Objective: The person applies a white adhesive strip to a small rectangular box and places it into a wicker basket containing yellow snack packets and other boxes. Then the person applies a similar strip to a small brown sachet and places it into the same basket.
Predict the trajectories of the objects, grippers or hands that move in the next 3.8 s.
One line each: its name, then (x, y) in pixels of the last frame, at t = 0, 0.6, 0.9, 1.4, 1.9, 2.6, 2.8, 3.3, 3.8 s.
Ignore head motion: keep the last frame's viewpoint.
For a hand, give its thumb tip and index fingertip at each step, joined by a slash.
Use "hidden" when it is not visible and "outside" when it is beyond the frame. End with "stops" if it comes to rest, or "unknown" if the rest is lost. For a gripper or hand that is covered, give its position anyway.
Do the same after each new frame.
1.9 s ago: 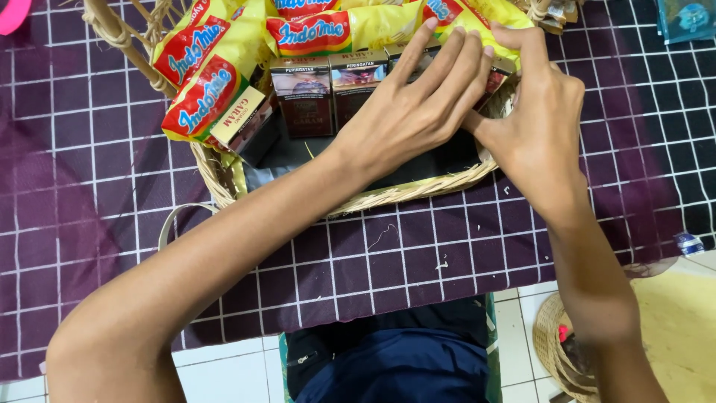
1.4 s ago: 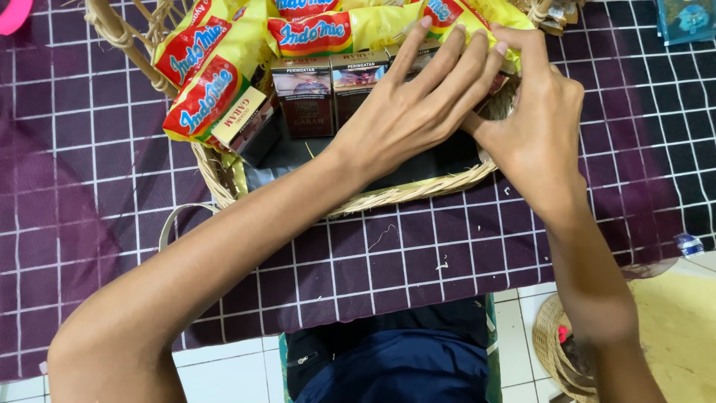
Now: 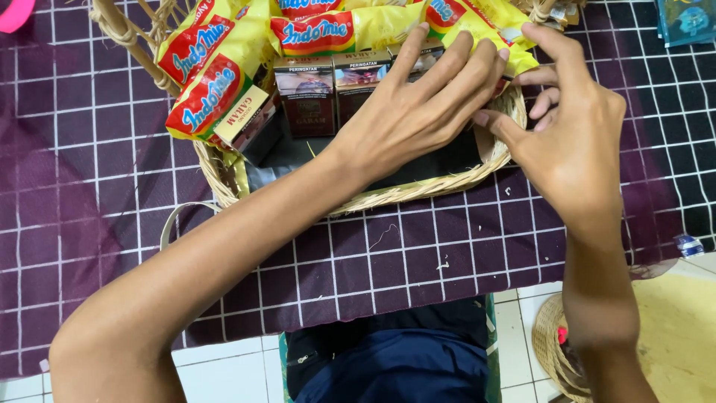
right hand: (477, 113)/(527, 30) (481, 115)/(519, 37) (479, 114)/(514, 41) (512, 88)/(542, 58) (511, 84)/(552, 64) (515, 81)/(548, 67) (511, 87)/(544, 65) stops

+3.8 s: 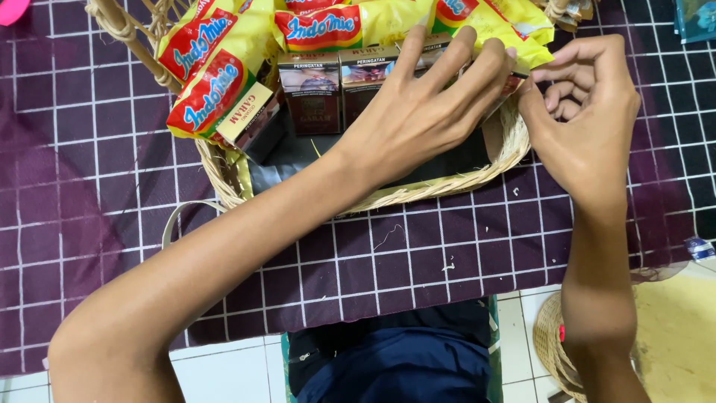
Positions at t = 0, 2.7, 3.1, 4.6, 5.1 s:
dark red Garam cigarette box: (510, 85) (475, 82) stops
left hand: (492, 79)/(500, 54) (354, 279)/(341, 273) (314, 294)/(320, 282) (373, 238)/(370, 218) (379, 229)/(377, 207)

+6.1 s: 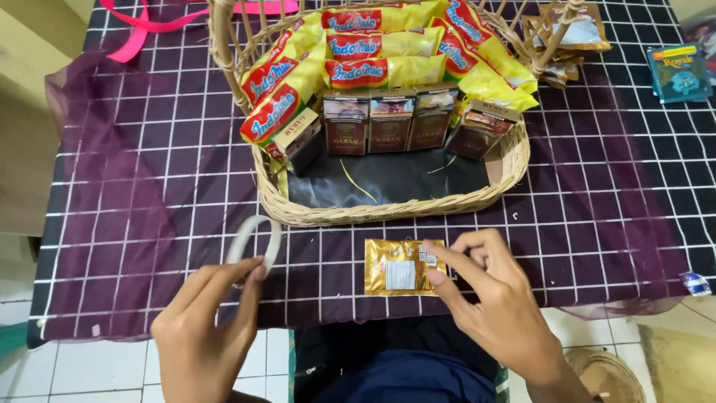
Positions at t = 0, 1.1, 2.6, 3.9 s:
thin white tape roll: (254, 251) (427, 226) (414, 235) (407, 227)
left hand: (260, 272)/(263, 264) (417, 259)/(417, 237) (429, 274)/(429, 246) (431, 258)/(428, 238)
right hand: (431, 275)/(428, 241) (421, 265)/(431, 234) (433, 273)/(449, 261) (435, 254)/(443, 256)

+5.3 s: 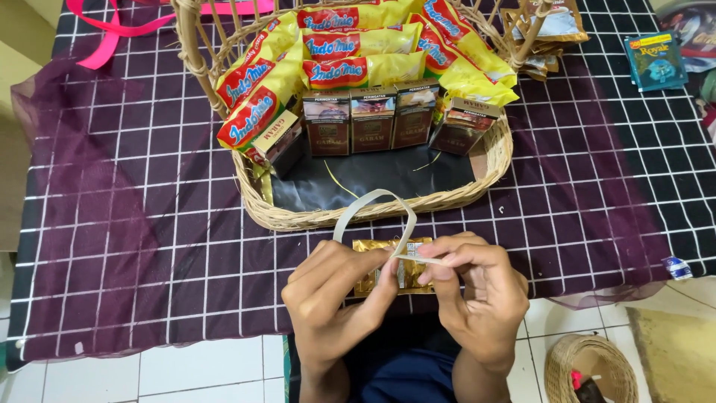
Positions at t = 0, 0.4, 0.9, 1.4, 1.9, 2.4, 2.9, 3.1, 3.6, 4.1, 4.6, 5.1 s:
brown Coffeemix sachet: (394, 266) (394, 266) (394, 266) (394, 266) (394, 266) (394, 265) (394, 266) (410, 258) (413, 248) (398, 220) (420, 210) (429, 209)
thin white tape roll: (375, 227) (380, 237) (384, 248) (393, 241) (300, 276) (235, 270) (252, 271) stops
white adhesive strip: (418, 259) (423, 270) (414, 271) (438, 271) (458, 270) (475, 266) (497, 260) (508, 257) (473, 218) (534, 207) (428, 251) (406, 244)
left hand: (395, 255)/(392, 260) (404, 268)/(395, 276) (409, 276)/(403, 279) (421, 270)/(419, 271) (289, 286)/(291, 296) (264, 269)/(237, 253) (304, 327)/(295, 308) (382, 313)/(364, 280) (380, 248)/(368, 224) (393, 259)/(386, 239) (397, 244)/(399, 214) (396, 248)/(404, 219)
right hand: (437, 264)/(447, 262) (409, 282)/(450, 266) (414, 274)/(421, 271) (442, 251)/(434, 277) (435, 306)/(464, 275) (390, 303)/(417, 268) (398, 307)/(469, 266) (406, 294)/(502, 267) (388, 244)/(466, 232) (460, 247)/(531, 212) (427, 256)/(439, 251) (410, 251)/(471, 235)

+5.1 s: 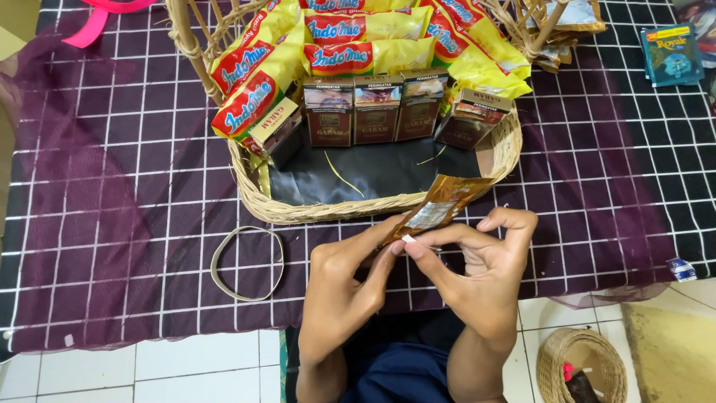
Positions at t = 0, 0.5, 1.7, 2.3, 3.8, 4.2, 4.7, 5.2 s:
brown Coffeemix sachet: (440, 208) (436, 215) (425, 202) (456, 202) (486, 228) (476, 216) (474, 214) (479, 209)
white adhesive strip: (408, 240) hidden (423, 232) hidden hidden hidden hidden hidden
left hand: (398, 243)/(407, 213) (402, 258)/(403, 227) (405, 232)/(411, 222) (410, 237)/(413, 232) (422, 255)/(434, 249) (423, 246)/(432, 249) (422, 244)/(429, 246) (425, 242)/(435, 245)
right hand: (412, 246)/(476, 233) (411, 247)/(471, 216) (445, 228)/(452, 201) (434, 239)/(507, 244) (440, 253)/(511, 254) (442, 251)/(492, 263) (443, 251)/(496, 258) (443, 247)/(484, 260)

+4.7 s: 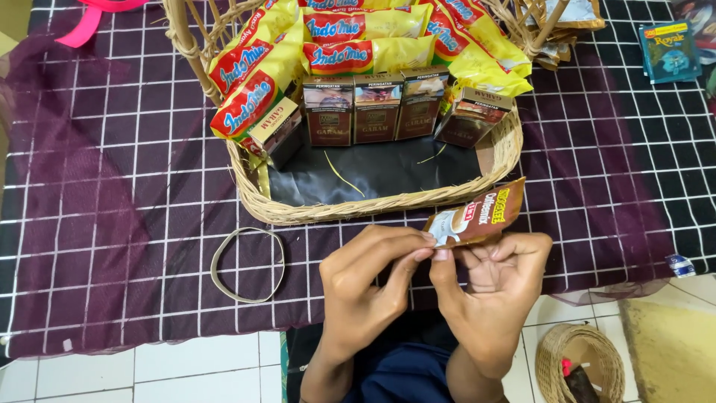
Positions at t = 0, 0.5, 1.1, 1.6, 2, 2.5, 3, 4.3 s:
left hand: (422, 245)/(430, 247) (426, 244)/(436, 247) (431, 252)/(439, 250) (433, 247)/(440, 252) (434, 257)/(442, 252) (433, 255)/(441, 253) stops
right hand: (444, 252)/(496, 258) (443, 248)/(484, 260) (448, 253)/(496, 258) (450, 254)/(492, 258) (448, 257)/(493, 261) (449, 258)/(484, 271) (447, 260)/(488, 258) (442, 257)/(473, 245)

